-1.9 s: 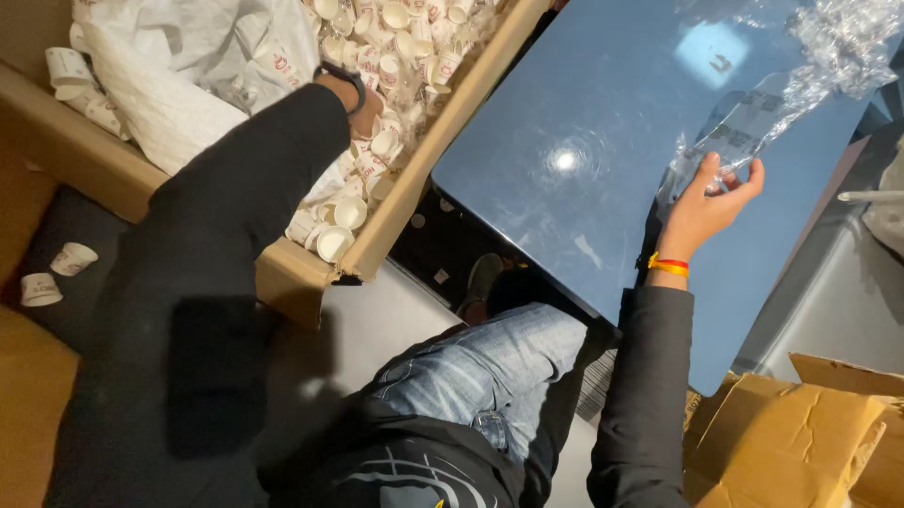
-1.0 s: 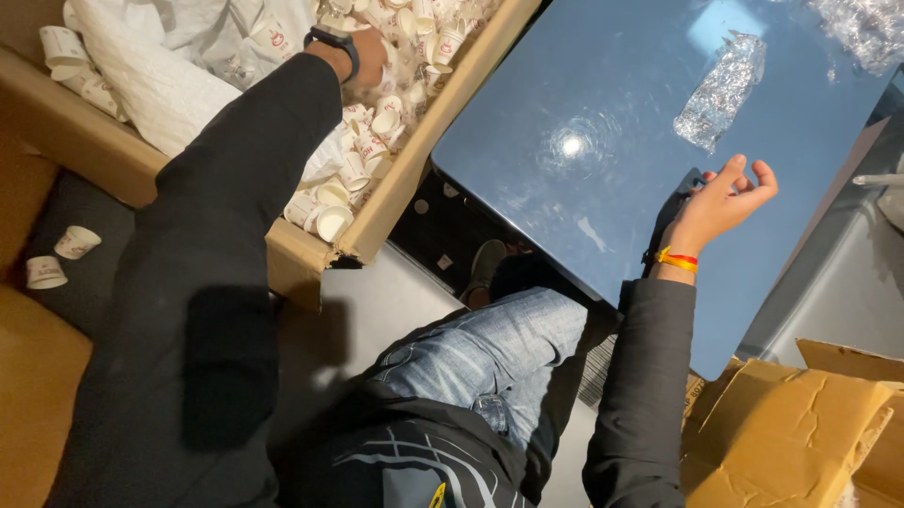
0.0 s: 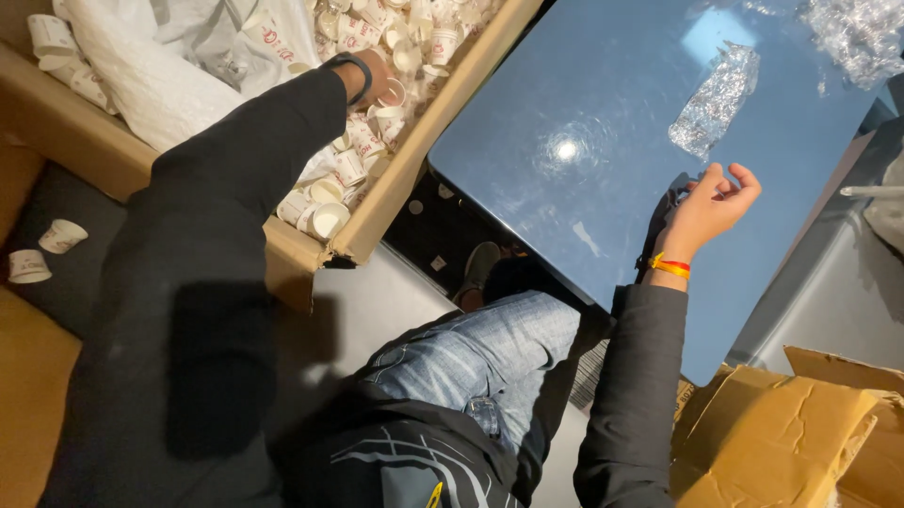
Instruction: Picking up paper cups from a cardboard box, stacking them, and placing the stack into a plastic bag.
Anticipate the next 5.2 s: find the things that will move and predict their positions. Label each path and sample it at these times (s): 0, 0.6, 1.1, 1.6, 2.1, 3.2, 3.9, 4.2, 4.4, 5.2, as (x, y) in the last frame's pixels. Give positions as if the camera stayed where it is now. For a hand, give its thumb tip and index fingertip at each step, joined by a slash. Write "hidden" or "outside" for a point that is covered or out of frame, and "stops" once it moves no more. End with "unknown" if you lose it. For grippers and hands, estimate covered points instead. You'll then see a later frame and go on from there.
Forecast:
stack of paper cups: hidden hidden (595, 183) (623, 182) stops
white paper cup: hidden hidden hidden hidden (615, 222) (642, 201) hidden hidden hidden hidden
white paper cup: hidden (564, 99) (546, 164) (567, 193) (566, 186) (561, 173) (576, 202) (658, 200) (632, 204) (625, 202)
left hand: (394, 101)/(387, 93) (556, 101)/(576, 86) (559, 176)/(564, 164) (556, 186)/(566, 159) (553, 187)/(566, 166) (556, 184)/(569, 152) (554, 183)/(573, 148) (394, 0)/(387, 4) (368, 90)/(378, 56) (359, 86)/(363, 71)
right hand: (717, 170)/(733, 169) (633, 186)/(692, 176) (555, 195)/(591, 174) (594, 230)/(676, 223) (591, 224)/(617, 203) (623, 207)/(647, 204) (558, 212)/(597, 183) (638, 203)/(664, 203) (607, 202)/(632, 199) (602, 205)/(635, 195)

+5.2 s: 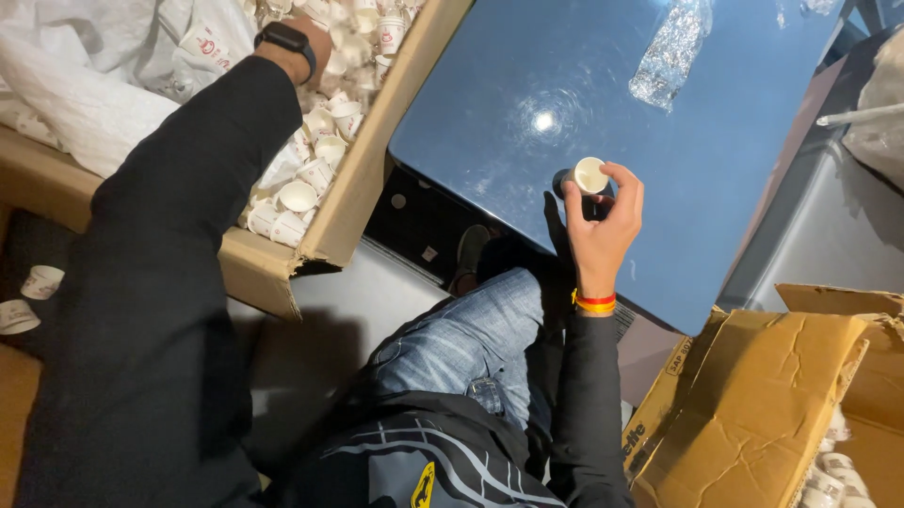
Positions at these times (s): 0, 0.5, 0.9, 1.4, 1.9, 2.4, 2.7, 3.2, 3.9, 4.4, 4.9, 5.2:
white paper cup: hidden hidden (540, 171) (623, 152) (581, 153) hidden hidden hidden hidden hidden hidden hidden
white paper cup: hidden hidden hidden (519, 152) (518, 154) (517, 155) (530, 162) (607, 155) hidden hidden hidden hidden
handful of paper cups: hidden hidden (543, 101) (531, 111) (530, 113) (528, 112) (527, 113) (524, 127) (527, 156) (511, 167) (513, 181) (600, 138)
white paper cup: hidden hidden hidden hidden hidden hidden hidden hidden (530, 155) (607, 135) hidden hidden
left hand: (310, 90)/(312, 74) outside (532, 130)/(552, 102) (524, 138)/(539, 127) (523, 141)/(537, 132) (523, 143)/(538, 132) (521, 130)/(534, 130) (524, 132)/(531, 141) (518, 178)/(525, 183) (515, 174)/(530, 157) (518, 166)/(542, 142) outside
right hand: (569, 182)/(601, 167) (599, 189)/(641, 177) (529, 164)/(585, 126) (604, 160)/(617, 158) (556, 170)/(590, 147) (532, 177)/(571, 147) (516, 176)/(559, 139) (602, 149)/(625, 139) (534, 164)/(558, 126) (595, 148)/(614, 144) (496, 193)/(528, 150) (579, 153)/(596, 140)

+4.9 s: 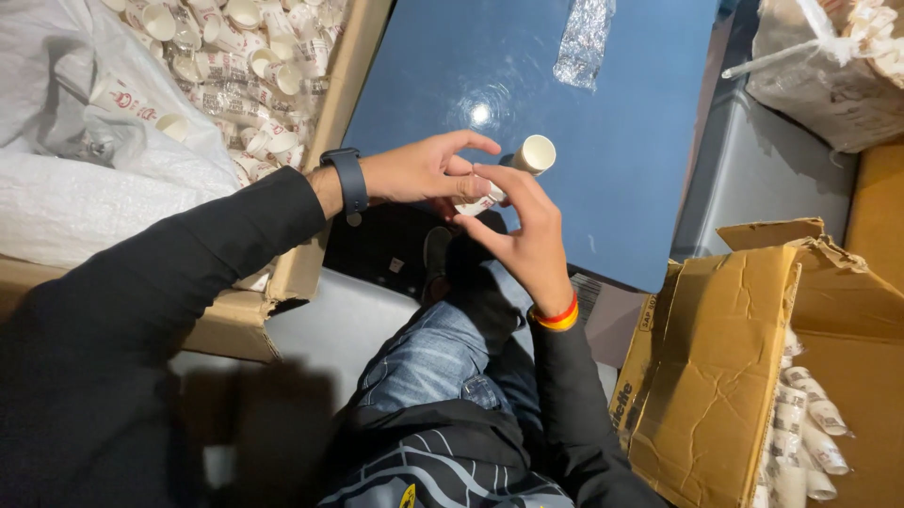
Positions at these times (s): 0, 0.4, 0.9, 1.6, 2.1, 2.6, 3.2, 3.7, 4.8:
handful of paper cups: (480, 198) (555, 139) hidden hidden hidden hidden hidden hidden hidden
white paper cup: hidden hidden hidden hidden hidden hidden (514, 182) (573, 149) hidden
left hand: (483, 182)/(498, 151) outside (248, 115)/(231, 87) (231, 48)/(192, 6) (257, 50)/(250, 38) unknown
right hand: (467, 214)/(490, 166) (537, 157)/(551, 142) (549, 169)/(593, 140) (556, 179)/(599, 153) (546, 181)/(591, 154) (561, 185)/(607, 166) (520, 197)/(526, 184) (571, 166)/(579, 154) (576, 183)/(580, 175)

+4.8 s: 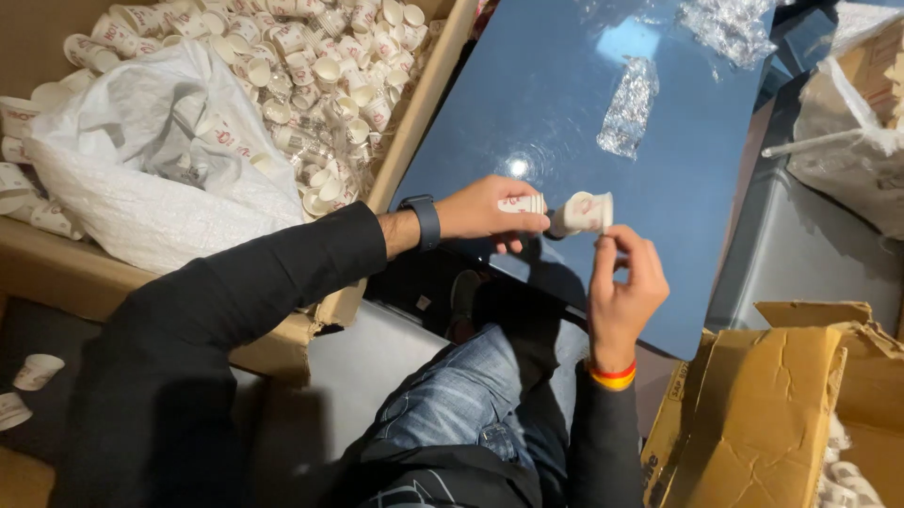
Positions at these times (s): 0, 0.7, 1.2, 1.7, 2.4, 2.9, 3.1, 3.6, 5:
handful of nested paper cups: (521, 205) (530, 219) (525, 211) (528, 219) (534, 224) (522, 218) (528, 224) (604, 205) hidden
left hand: (543, 227)/(546, 222) (545, 239)/(548, 212) (545, 227)/(548, 214) (547, 223)/(549, 226) (548, 227)/(559, 234) (537, 231)/(554, 209) (539, 231)/(559, 196) (325, 64)/(332, 45) unknown
right hand: (603, 236)/(608, 229) (580, 237)/(589, 218) (615, 215)/(621, 206) (564, 233)/(609, 186) (546, 250)/(550, 238) (596, 223)/(601, 206) (536, 252)/(544, 230) (589, 225)/(610, 197) (639, 231)/(644, 218)

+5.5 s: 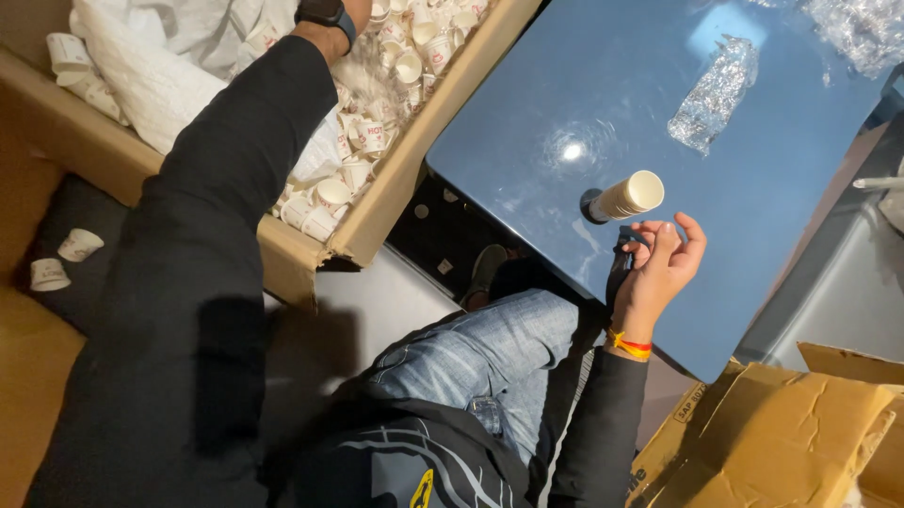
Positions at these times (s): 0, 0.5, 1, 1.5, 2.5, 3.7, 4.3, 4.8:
handful of nested paper cups: hidden hidden outside (550, 203) (542, 193) (567, 201) (571, 191) (566, 180)
right hand: (670, 225)/(678, 214) (658, 233)/(673, 224) (663, 244)/(679, 240) (561, 232)/(576, 207) (698, 186)/(709, 175) (575, 230)/(582, 217) (586, 213)/(599, 203) (670, 202)/(672, 196)

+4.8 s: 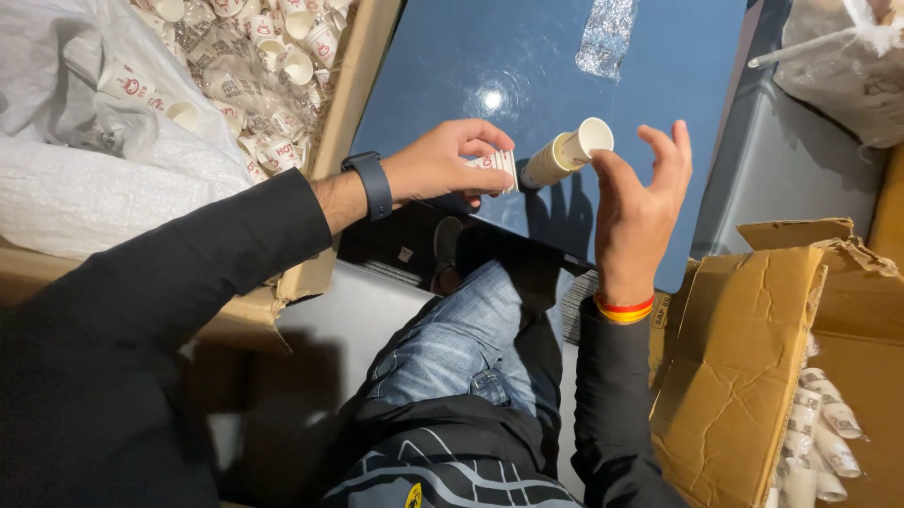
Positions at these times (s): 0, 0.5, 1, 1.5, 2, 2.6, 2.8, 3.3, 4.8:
stack of paper cups: (552, 161) (552, 161) (552, 161) (552, 161) (552, 161) (552, 161) (552, 161) (561, 158) (602, 172)
handful of nested paper cups: (494, 169) (488, 169) (491, 179) (488, 177) (495, 181) (599, 139) (602, 143) hidden hidden
left hand: (505, 181)/(511, 149) (502, 183)/(514, 158) (506, 189)/(519, 164) (503, 194)/(518, 152) (505, 187)/(517, 150) outside outside (267, 98)/(256, 96) (515, 192)/(530, 150)
right hand: (603, 162)/(604, 157) (549, 191)/(556, 179) (562, 190)/(578, 161) (622, 161)/(628, 150) (535, 200)/(554, 169) (594, 166)/(597, 153) (597, 171)/(599, 156) (540, 170)/(584, 116) (573, 195)/(673, 175)

